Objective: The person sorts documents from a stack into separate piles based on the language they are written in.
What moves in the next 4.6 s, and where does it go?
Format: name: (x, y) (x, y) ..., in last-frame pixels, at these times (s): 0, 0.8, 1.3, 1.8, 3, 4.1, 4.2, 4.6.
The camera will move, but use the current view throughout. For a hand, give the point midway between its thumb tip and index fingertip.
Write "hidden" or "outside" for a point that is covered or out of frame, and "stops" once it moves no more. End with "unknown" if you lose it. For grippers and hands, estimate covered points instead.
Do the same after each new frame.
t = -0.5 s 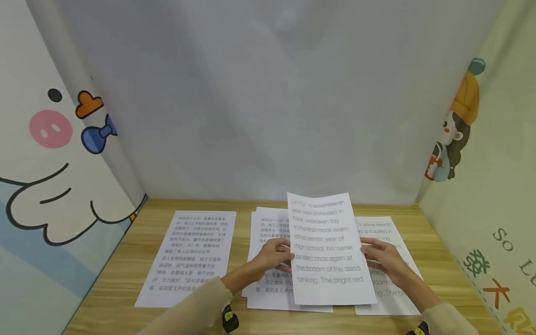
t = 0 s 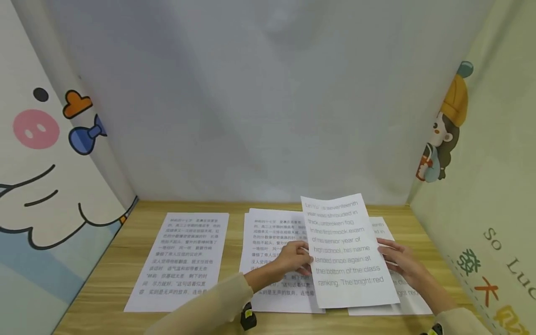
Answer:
white sheet with English text: (344, 249) (371, 250) (374, 258) (374, 262) stops
left hand: (307, 251) (333, 252) (335, 256) (332, 260) (277, 247) (241, 252) stops
right hand: (364, 239) (391, 238) (390, 243) (394, 249) (364, 244) (314, 254) (311, 254) (309, 253)

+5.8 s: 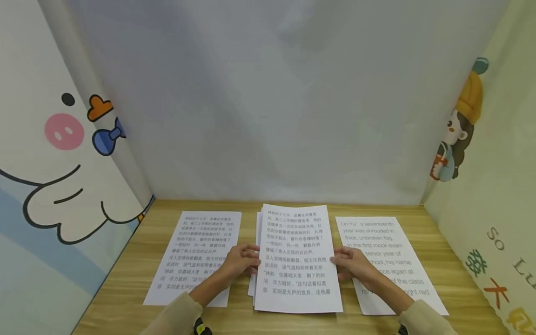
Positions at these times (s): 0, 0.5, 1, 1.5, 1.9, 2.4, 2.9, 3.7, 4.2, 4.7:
white sheet with Chinese text: (296, 255) (283, 254) (250, 249) (214, 248) (202, 250) (199, 255) stops
left hand: (257, 250) (245, 248) (214, 242) (180, 242) (168, 244) (165, 247) (176, 239) (241, 245) (257, 247) (256, 242)
right hand: (323, 250) (310, 247) (280, 243) (248, 240) (234, 243) (238, 245) (254, 243) (304, 236) (319, 242) (319, 242)

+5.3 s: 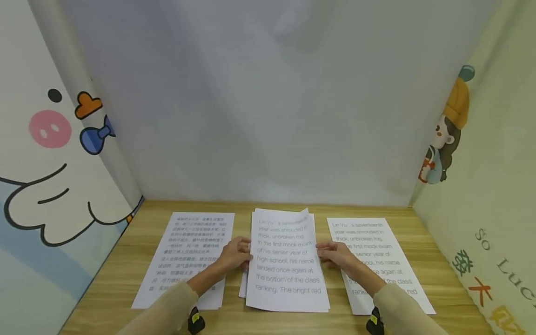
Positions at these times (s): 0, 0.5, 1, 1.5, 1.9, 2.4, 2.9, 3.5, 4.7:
white sheet with English text: (286, 259) (286, 259) (285, 254) (289, 248) (302, 245) (338, 250) (372, 256) (377, 264) (373, 261)
left hand: (250, 244) (249, 246) (249, 244) (251, 239) (263, 237) (298, 239) (330, 246) (336, 253) (282, 240)
right hand: (311, 245) (310, 248) (311, 243) (315, 237) (327, 238) (360, 243) (391, 246) (392, 247) (370, 246)

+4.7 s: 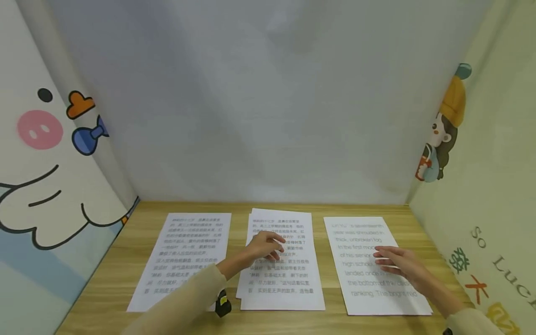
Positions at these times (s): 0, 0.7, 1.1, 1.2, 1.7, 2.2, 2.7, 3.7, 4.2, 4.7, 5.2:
white sheet with Chinese text: (282, 258) (282, 258) (282, 258) (282, 258) (282, 258) (283, 258) (284, 257) (263, 246) (230, 245) (199, 252) (188, 257)
left hand: (279, 240) (250, 245) (242, 249) (241, 248) (243, 248) (245, 244) (247, 247) (227, 239) (197, 236) (166, 243) (154, 248)
right hand: (367, 245) (333, 248) (324, 254) (320, 255) (310, 258) (309, 253) (309, 250) (292, 238) (260, 239) (229, 246) (224, 248)

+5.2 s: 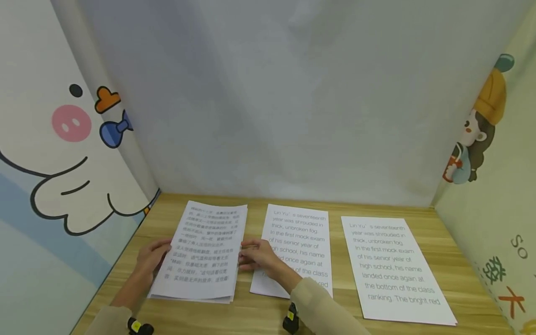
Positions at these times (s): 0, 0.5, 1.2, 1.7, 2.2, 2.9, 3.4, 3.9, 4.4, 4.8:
white sheet with English text: (294, 249) (294, 249) (294, 249) (294, 249) (294, 249) (296, 251) (296, 252) (296, 246) (300, 243) (317, 245)
left hand: (174, 240) (169, 238) (215, 237) (246, 250) (257, 249) (259, 246) (260, 246) (258, 244) (261, 239) (279, 239)
right hand: (239, 243) (244, 245) (289, 241) (322, 245) (328, 249) (325, 247) (321, 248) (323, 244) (328, 242) (343, 242)

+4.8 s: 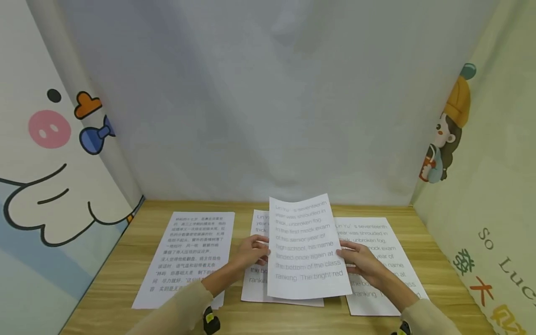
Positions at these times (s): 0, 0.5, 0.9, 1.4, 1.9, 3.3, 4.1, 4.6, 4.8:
white sheet with English text: (305, 246) (337, 251) (356, 250) (372, 254) (376, 263) stops
left hand: (267, 242) (296, 245) (316, 245) (330, 250) (335, 257) (295, 250) (253, 255) (243, 254) (247, 254)
right hand: (330, 242) (359, 244) (380, 245) (395, 250) (397, 258) (372, 246) (324, 249) (314, 257) (312, 258)

